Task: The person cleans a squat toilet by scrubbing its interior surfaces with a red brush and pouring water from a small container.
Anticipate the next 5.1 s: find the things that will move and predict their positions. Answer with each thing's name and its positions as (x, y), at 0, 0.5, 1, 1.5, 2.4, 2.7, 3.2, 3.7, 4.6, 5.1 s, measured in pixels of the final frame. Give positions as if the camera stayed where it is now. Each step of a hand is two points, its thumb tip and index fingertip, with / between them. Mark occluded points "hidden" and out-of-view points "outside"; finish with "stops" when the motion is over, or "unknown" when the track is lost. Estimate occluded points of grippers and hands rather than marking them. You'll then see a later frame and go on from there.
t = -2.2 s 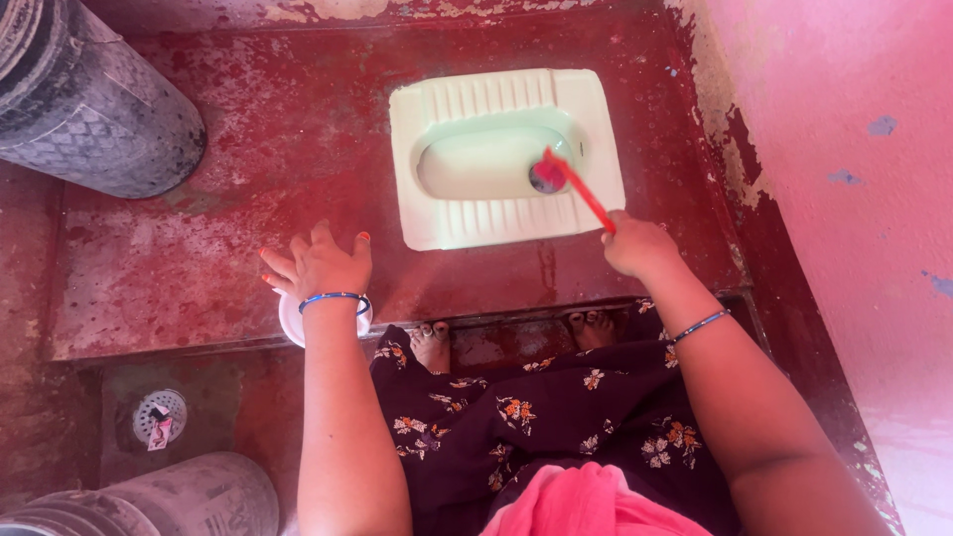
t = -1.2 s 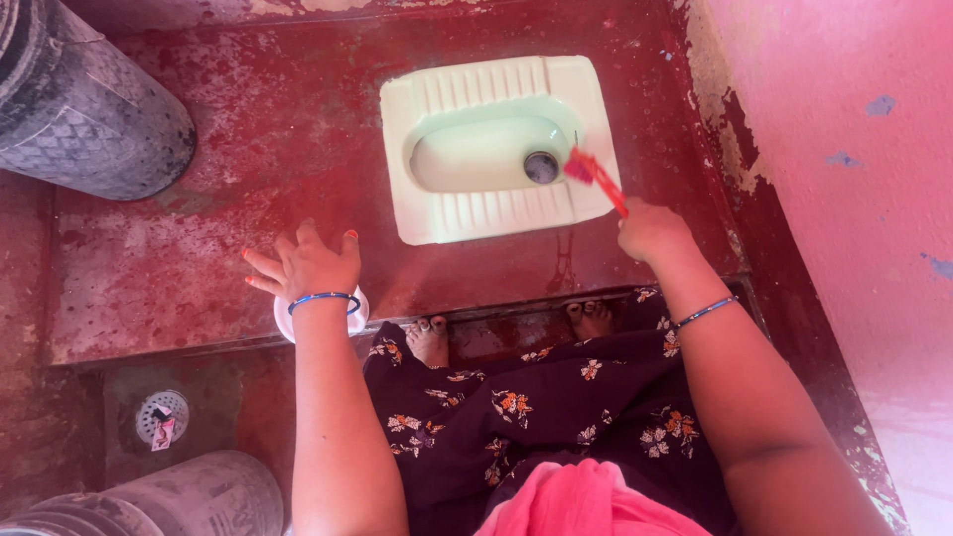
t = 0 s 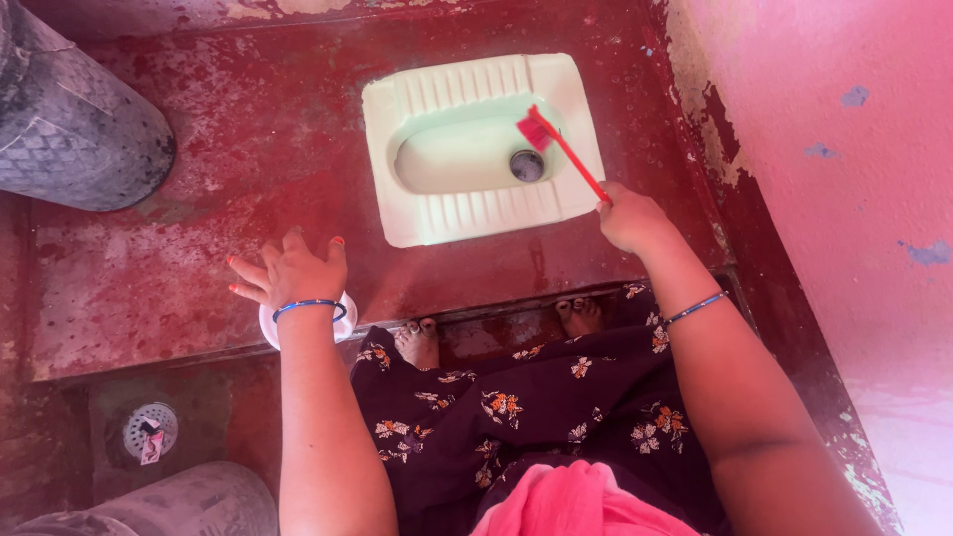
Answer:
red toilet brush: (575, 161) (592, 223) (578, 235) (505, 250) (484, 262) (472, 276) (536, 255) (444, 286) (453, 289) (423, 229)
left hand: (337, 243)/(293, 229) (340, 242)/(295, 227) (340, 234)/(296, 219) (367, 235)/(326, 214) (343, 224)/(303, 205) (341, 223)/(300, 205) stops
right hand: (600, 201)/(601, 181) (609, 254)/(612, 244) (579, 306)/(599, 286) (502, 329)/(521, 315) (500, 339)/(509, 328) (531, 323)/(535, 316) (527, 332)/(548, 319) (499, 344)/(504, 338) (510, 356)/(513, 344) (463, 299)/(467, 287)

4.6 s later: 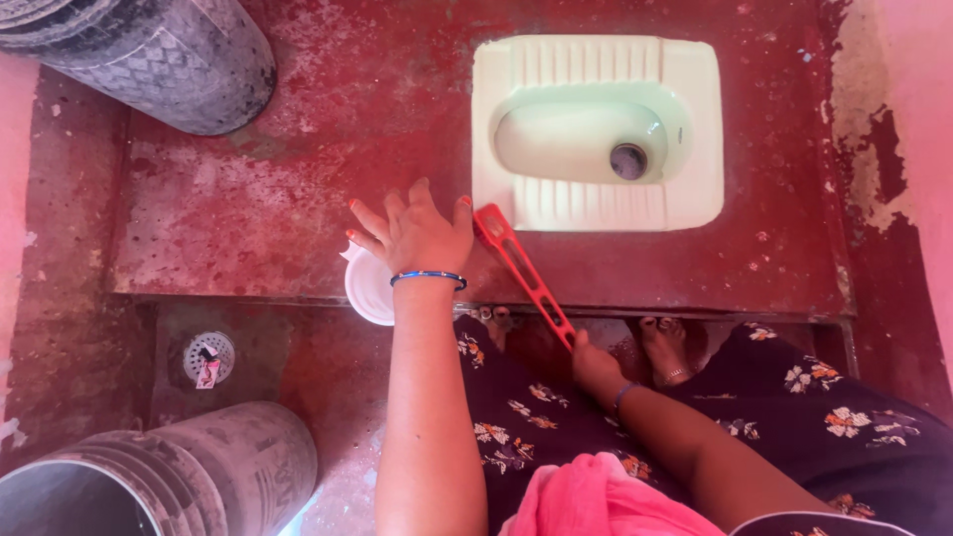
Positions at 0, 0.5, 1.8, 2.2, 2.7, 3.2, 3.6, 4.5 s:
red toilet brush: (530, 277) (511, 210) (606, 225) (591, 225) (557, 236) (673, 261) (528, 277) (544, 261)
left hand: (464, 207)/(420, 180) (472, 202)/(427, 177) (480, 204)/(438, 177) stops
right hand: (580, 357)/(584, 345) (541, 290)/(546, 278) (610, 290)/(613, 287) (618, 287)/(626, 282) (581, 311)/(590, 299) (646, 329)/(690, 341) (576, 353)/(579, 345) (587, 335)/(591, 328)

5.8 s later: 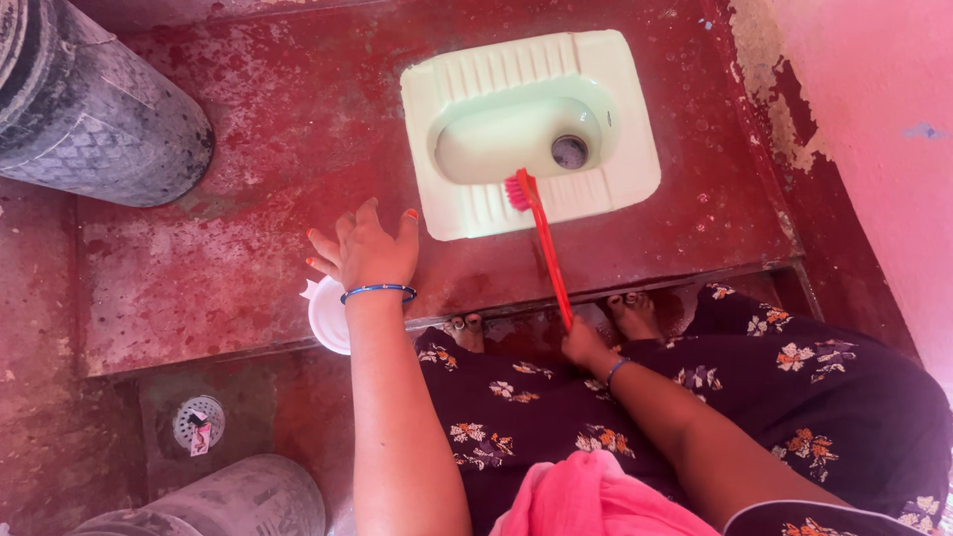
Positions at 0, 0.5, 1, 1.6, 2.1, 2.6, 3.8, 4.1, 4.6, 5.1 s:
red toilet brush: (548, 253) (562, 216) (560, 225) (484, 256) (514, 217) (578, 218) (511, 223) (495, 226) (564, 211) (575, 210)
right hand: (561, 333)/(571, 319) (570, 282)/(588, 277) (573, 287)/(595, 283) (521, 312)/(533, 301) (534, 273)/(547, 266) (580, 273)/(589, 277) (536, 277)/(543, 280) (525, 280)/(538, 278) (571, 260)/(583, 269) (577, 266)/(585, 277)

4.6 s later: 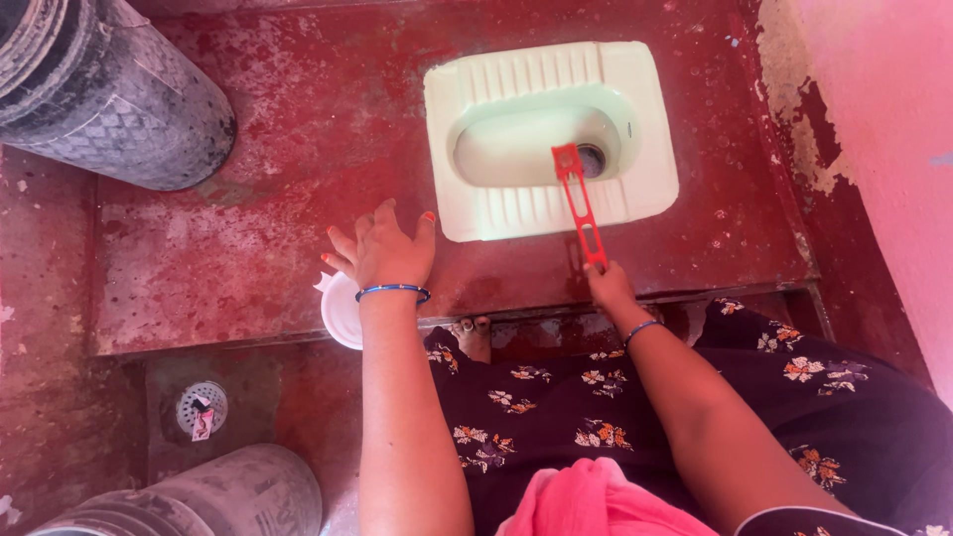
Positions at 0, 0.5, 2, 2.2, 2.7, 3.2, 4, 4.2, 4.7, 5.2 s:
red toilet brush: (582, 213) (593, 213) (621, 225) (624, 225) (621, 228) (627, 231) (641, 231) (643, 233) (645, 227) (641, 242)
right hand: (587, 263)/(598, 272) (592, 269)/(600, 281) (621, 297)/(635, 292) (624, 292)/(636, 289) (624, 295)/(637, 289) (622, 307)/(631, 304) (626, 297)/(639, 300) (628, 298)/(647, 301) (630, 295)/(646, 300) (624, 300)/(638, 305)

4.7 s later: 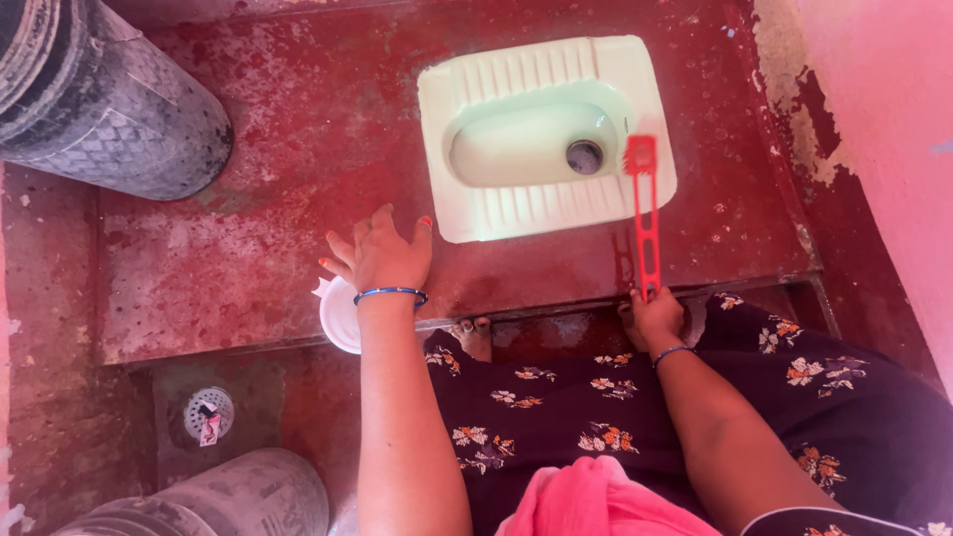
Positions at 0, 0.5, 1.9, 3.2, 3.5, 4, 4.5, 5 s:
red toilet brush: (646, 223) (642, 238) (667, 256) (775, 142) (755, 105) (693, 139) (761, 166) (745, 182)
white plastic mug: (343, 314) (343, 314) (343, 314) (376, 309) (382, 309) (411, 296) (538, 281) (410, 244)
left hand: (426, 222)/(385, 204) (425, 222)/(385, 204) (424, 222)/(382, 203) (414, 323)/(391, 313) (430, 338)/(404, 317) (407, 271)/(392, 274) (574, 278)/(562, 262) (428, 272)/(422, 257)
right hand: (632, 292)/(649, 296) (627, 297)/(641, 302) (633, 308)/(645, 314) (738, 219)/(723, 207) (733, 160)/(699, 161) (711, 196)/(711, 216) (774, 219)/(800, 203) (768, 235)/(784, 205)

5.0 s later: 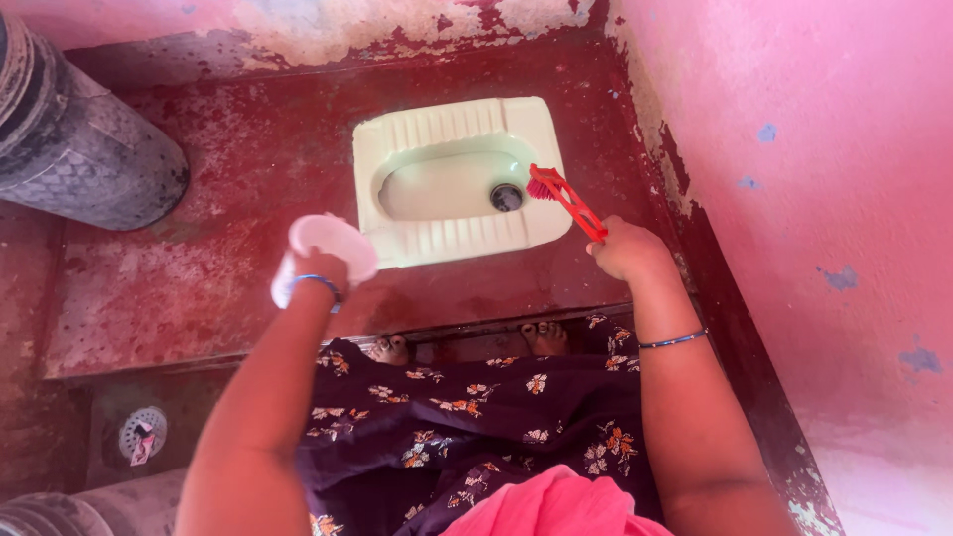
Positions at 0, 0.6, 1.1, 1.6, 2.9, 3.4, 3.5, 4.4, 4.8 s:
red toilet brush: (575, 207) (508, 238) (490, 256) (533, 229) (615, 201) (656, 206) (634, 201) (510, 186) (475, 234)
white plastic mug: (323, 259) (260, 274) outside outside hidden hidden hidden (132, 386) (384, 256)
left hand: (340, 286)/(338, 274) (344, 265)/(335, 254) (18, 495)/(0, 496) outside (113, 535)/(113, 528) (74, 517)/(75, 511) (72, 510)/(71, 506) (109, 441)/(118, 435) (372, 267)/(379, 260)
right hand: (592, 248)/(609, 227) (535, 273)/(549, 259) (515, 282)/(528, 270) (556, 270)/(567, 255) (624, 230)/(631, 234) (663, 238)/(670, 235) (644, 239)/(653, 234) (514, 229)/(514, 234) (492, 264)/(493, 263)

